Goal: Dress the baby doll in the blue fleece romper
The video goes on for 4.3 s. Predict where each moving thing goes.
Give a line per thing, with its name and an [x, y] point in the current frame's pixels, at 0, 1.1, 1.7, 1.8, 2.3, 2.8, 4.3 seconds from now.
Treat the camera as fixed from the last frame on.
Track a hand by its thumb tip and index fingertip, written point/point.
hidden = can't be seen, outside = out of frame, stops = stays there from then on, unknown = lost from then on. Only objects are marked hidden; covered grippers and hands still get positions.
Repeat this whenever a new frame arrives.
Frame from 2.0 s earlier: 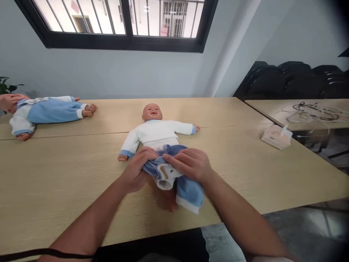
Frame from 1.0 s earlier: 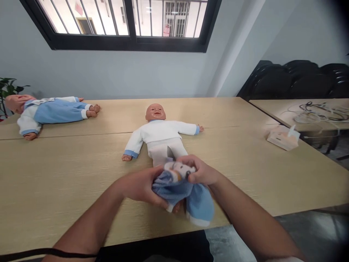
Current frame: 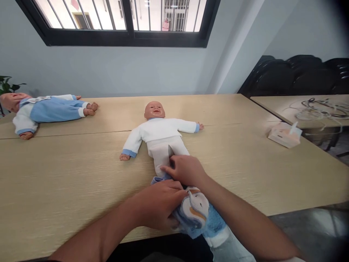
blue fleece romper: [195, 213] hidden [180, 200] [179, 197] [173, 179] [173, 178] [178, 159]
baby doll in white top: [164, 142] [166, 142] [167, 138] [167, 137] [167, 135] [167, 134] [170, 141]
right hand: [162, 165]/[173, 167] [169, 162]/[169, 140] [175, 146]/[174, 130] [175, 146]/[175, 130] [177, 144]/[179, 134] [173, 147]/[178, 140] [192, 137]/[190, 128]

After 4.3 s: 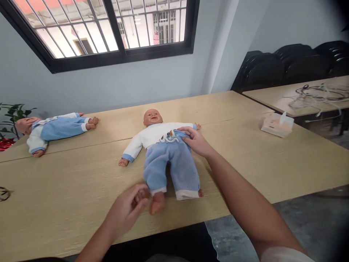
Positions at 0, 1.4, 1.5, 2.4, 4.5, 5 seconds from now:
blue fleece romper: [170, 160] [164, 157] [163, 156] [168, 163] [169, 175] [172, 186]
left hand: [146, 194]/[146, 191] [139, 129]/[138, 131] [136, 127]/[137, 129] [172, 152]/[171, 148] [158, 178]/[168, 178] [166, 185]/[174, 184]
right hand: [180, 138]/[178, 130] [182, 135]/[179, 130] [182, 134]/[179, 131] [173, 147]/[174, 150] [173, 160]/[170, 157] [170, 155]/[166, 137]

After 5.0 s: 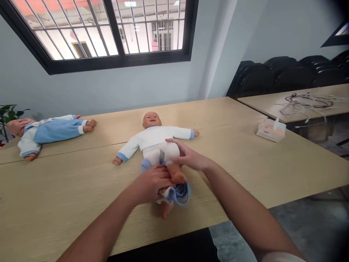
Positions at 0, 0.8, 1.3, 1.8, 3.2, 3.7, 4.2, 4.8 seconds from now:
blue fleece romper: [173, 191] [170, 172] [172, 164] [168, 163] [170, 160] [169, 158] [167, 157] [167, 164]
left hand: [167, 190]/[175, 189] [161, 174]/[159, 179] [166, 177]/[167, 157] [161, 169]/[157, 159] [168, 174]/[164, 167] [172, 181]/[169, 175] [187, 195]/[194, 184] [150, 163]/[149, 159]
right hand: [172, 160]/[167, 141] [167, 156]/[171, 149] [168, 150]/[173, 146] [168, 152]/[169, 147] [183, 142]/[181, 144] unknown

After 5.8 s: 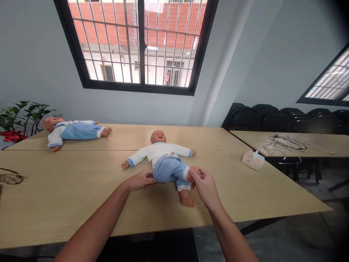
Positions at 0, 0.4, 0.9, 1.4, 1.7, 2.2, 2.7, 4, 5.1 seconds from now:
blue fleece romper: [170, 167] [167, 165] [170, 172] [170, 172] [156, 172] [150, 171] [148, 175] [155, 175] hidden
baby doll in white top: [164, 156] [165, 158] [169, 163] [160, 162] [158, 162] [154, 162] [154, 166] [157, 167] [164, 161]
left hand: [158, 178]/[156, 177] [155, 165]/[153, 164] [153, 168]/[153, 171] [139, 183]/[136, 177] [160, 219]/[155, 201] [145, 210]/[142, 200] [122, 195]/[119, 189] [136, 215]/[133, 194] [168, 172]/[178, 179]
right hand: [190, 168]/[189, 171] [194, 179]/[194, 177] [158, 216]/[161, 213] [182, 180]/[179, 178] [171, 176]/[167, 174] [163, 173]/[161, 170] [166, 184]/[164, 183] [169, 200]/[163, 197] unknown

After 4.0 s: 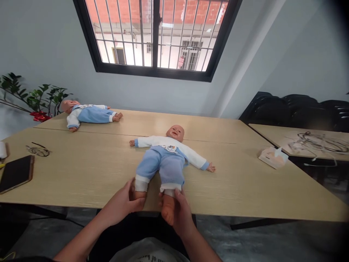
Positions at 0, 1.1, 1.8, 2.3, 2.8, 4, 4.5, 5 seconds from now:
blue fleece romper: [163, 162] hidden hidden hidden [173, 159] [172, 163] [172, 160] [171, 157]
baby doll in white top: [165, 154] [173, 149] [177, 145] [178, 143] [173, 153] stops
left hand: [143, 196]/[142, 178] [177, 160]/[188, 168] [190, 154]/[203, 165] [187, 159]/[202, 170] [175, 191]/[180, 198] [153, 156]/[151, 151] [166, 147]/[164, 147] [164, 145]/[163, 143]

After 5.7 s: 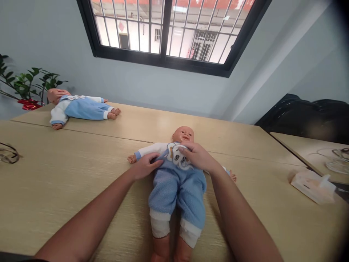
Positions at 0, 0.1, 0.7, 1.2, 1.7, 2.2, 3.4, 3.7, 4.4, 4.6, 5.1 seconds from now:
blue fleece romper: [178, 183] [178, 184] [176, 183] [171, 183] [172, 188] [167, 192] [174, 177] [171, 181] [167, 182] [170, 184] [177, 191]
baby doll in white top: [179, 172] [179, 172] [180, 173] [179, 173] [180, 177] [174, 179] [176, 168] [175, 169] [171, 172] stops
left hand: [163, 159]/[162, 161] [160, 159]/[160, 161] [150, 156]/[147, 155] [151, 160]/[149, 160] [148, 153]/[144, 156] [148, 150]/[144, 153] [135, 150]/[141, 148] [136, 148]/[141, 147] [140, 152]/[141, 148] [168, 155]/[170, 149] [187, 160]/[190, 159]
right hand: [178, 148]/[178, 154] [178, 148]/[177, 154] [154, 147]/[149, 146] [165, 139]/[152, 134] [173, 150]/[158, 153] [150, 151]/[151, 155] [176, 135]/[180, 138] [170, 138]/[175, 143] [197, 174]/[196, 172] [197, 177]/[194, 171] [205, 172]/[205, 165]

